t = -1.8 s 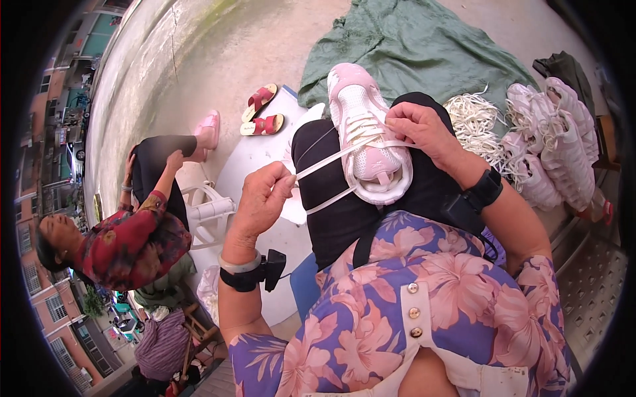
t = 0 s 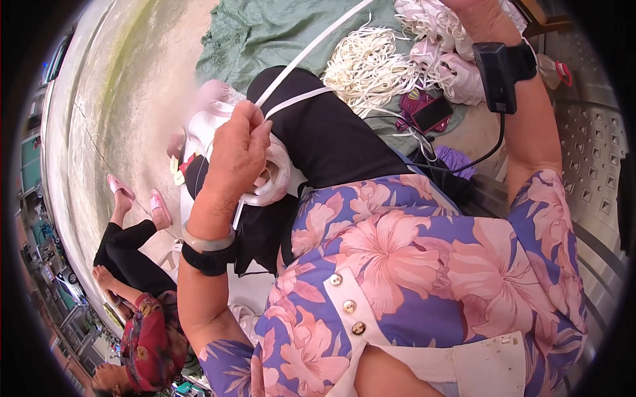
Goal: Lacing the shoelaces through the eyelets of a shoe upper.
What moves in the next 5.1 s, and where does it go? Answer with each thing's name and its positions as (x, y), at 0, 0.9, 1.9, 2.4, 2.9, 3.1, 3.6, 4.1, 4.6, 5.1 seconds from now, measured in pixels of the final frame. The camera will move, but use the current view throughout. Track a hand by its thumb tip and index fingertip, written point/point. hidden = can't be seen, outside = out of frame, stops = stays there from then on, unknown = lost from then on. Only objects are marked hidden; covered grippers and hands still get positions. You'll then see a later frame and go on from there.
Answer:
pink and white sneaker upper: (238, 144) (194, 181) (234, 148) (227, 149) (234, 145) (238, 142) (238, 141) (239, 140) (240, 140) (247, 137)
flat white shoelace: (283, 71) (188, 176) (232, 141) (217, 139) (229, 140) (233, 137) (237, 135) (233, 135) (235, 131) (243, 128)
left hand: (269, 128)/(261, 128) (44, 190)/(47, 147) (218, 155)/(224, 163) (229, 157)/(239, 148) (233, 161)/(236, 161) (243, 165)/(239, 161) (244, 168)/(239, 162) (244, 157)/(242, 154) (244, 155)/(240, 147) (249, 148)/(247, 142)

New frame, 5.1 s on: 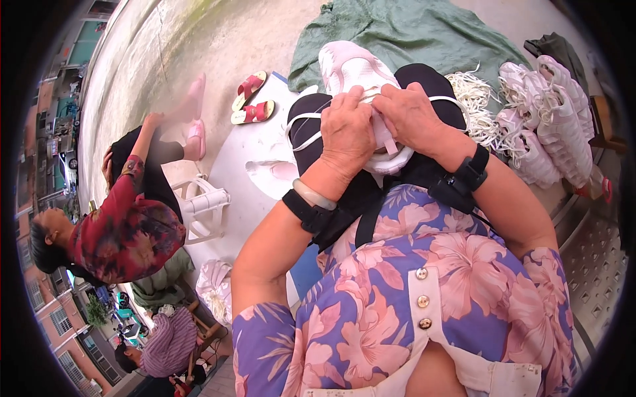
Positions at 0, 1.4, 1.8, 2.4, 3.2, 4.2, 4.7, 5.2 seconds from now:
pink and white sneaker upper: (368, 105) (384, 106) (378, 104) (379, 103) (380, 103) (387, 102) (379, 103) (384, 101)
flat white shoelace: (369, 95) (392, 106) (387, 106) (389, 104) (388, 104) (391, 102) (380, 100) (383, 97)
left hand: (367, 115)/(367, 110) (354, 121)/(354, 112) (361, 121)/(359, 103) (360, 119)/(365, 113) (364, 112)/(360, 110) (373, 113)/(370, 106) (374, 133)/(380, 120) (378, 130)/(379, 118)
right hand: (385, 116)/(382, 111) (455, 115)/(456, 111) (494, 115)/(495, 113) (514, 101)/(511, 95) (531, 102)/(535, 112) (425, 77)/(422, 73) (406, 129)/(405, 121) (409, 127)/(409, 118)

